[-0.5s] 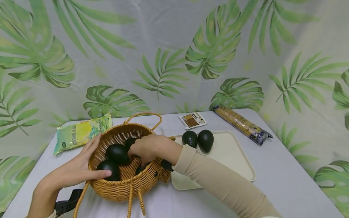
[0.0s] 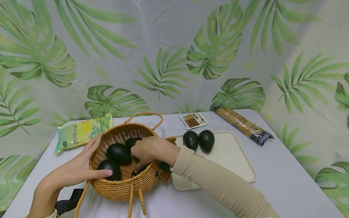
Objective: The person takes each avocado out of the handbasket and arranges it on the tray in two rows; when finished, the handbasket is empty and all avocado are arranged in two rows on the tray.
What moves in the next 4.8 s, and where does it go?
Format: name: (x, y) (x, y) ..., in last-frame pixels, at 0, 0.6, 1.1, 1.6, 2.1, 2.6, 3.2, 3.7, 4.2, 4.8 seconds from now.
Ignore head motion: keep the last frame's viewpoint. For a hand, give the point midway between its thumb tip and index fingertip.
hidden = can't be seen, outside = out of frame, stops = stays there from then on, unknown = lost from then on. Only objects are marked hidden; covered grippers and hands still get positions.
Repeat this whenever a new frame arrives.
dark green avocado: (139, 171) (137, 169) (134, 170) (135, 170) (134, 169) (136, 169) (128, 166) (128, 161) stops
right hand: (141, 168) (137, 172) (136, 172) (137, 170) (136, 168) (137, 168) (129, 164) (127, 160) stops

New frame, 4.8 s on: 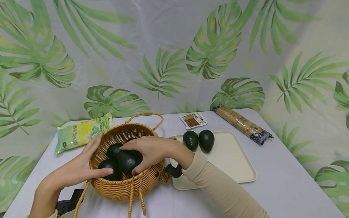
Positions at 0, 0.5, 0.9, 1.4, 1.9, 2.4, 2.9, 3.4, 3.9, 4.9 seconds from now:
dark green avocado: (130, 162) (130, 161) (130, 160) (136, 149) (154, 145) (174, 142) (193, 138) (202, 134) (214, 131) (223, 135)
right hand: (129, 159) (129, 159) (129, 157) (136, 146) (156, 142) (177, 139) (195, 135) (205, 132) (215, 130) (223, 133)

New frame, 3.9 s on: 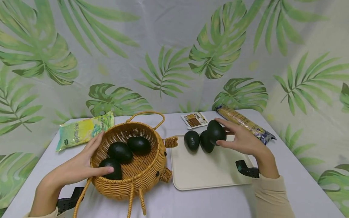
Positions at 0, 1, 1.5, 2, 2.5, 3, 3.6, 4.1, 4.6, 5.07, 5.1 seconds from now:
dark green avocado: (216, 133) (225, 136) (225, 138) stops
right hand: (217, 130) (225, 134) (225, 136) (224, 137) (224, 131) (215, 125) (190, 123) (166, 127) (142, 137) (127, 147) (126, 148)

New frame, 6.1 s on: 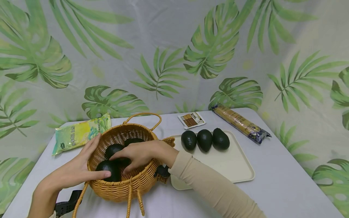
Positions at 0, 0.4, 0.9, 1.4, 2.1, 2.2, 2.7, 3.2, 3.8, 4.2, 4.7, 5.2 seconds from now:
dark green avocado: (109, 170) (109, 170) (109, 170) (109, 171) (115, 176) (118, 177) (121, 177) (122, 177) (121, 176) (120, 172) (119, 167) (120, 157)
right hand: (119, 165) (121, 169) (118, 156) (116, 168) (120, 174) (122, 176) (126, 178) (125, 179) (125, 176) (122, 174) (121, 165) (122, 155)

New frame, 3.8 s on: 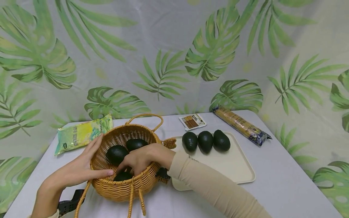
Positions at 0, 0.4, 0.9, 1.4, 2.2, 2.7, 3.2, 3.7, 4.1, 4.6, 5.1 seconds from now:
dark green avocado: (123, 176) (122, 171) (121, 166) (122, 157) (128, 153) (136, 151) (145, 150) (157, 149) (169, 150) (184, 153) (193, 160)
right hand: (127, 176) (124, 174) (123, 165) (124, 155) (132, 150) (140, 149) (151, 148) (163, 148) (173, 149) (187, 152) (196, 159)

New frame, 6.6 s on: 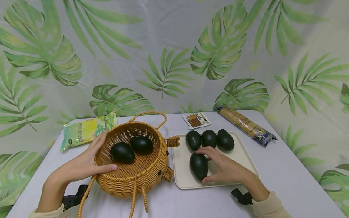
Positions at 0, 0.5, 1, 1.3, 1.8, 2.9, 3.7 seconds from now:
right hand: (201, 165) (201, 164) (201, 163) (201, 159) (193, 147) (159, 135) (140, 137)

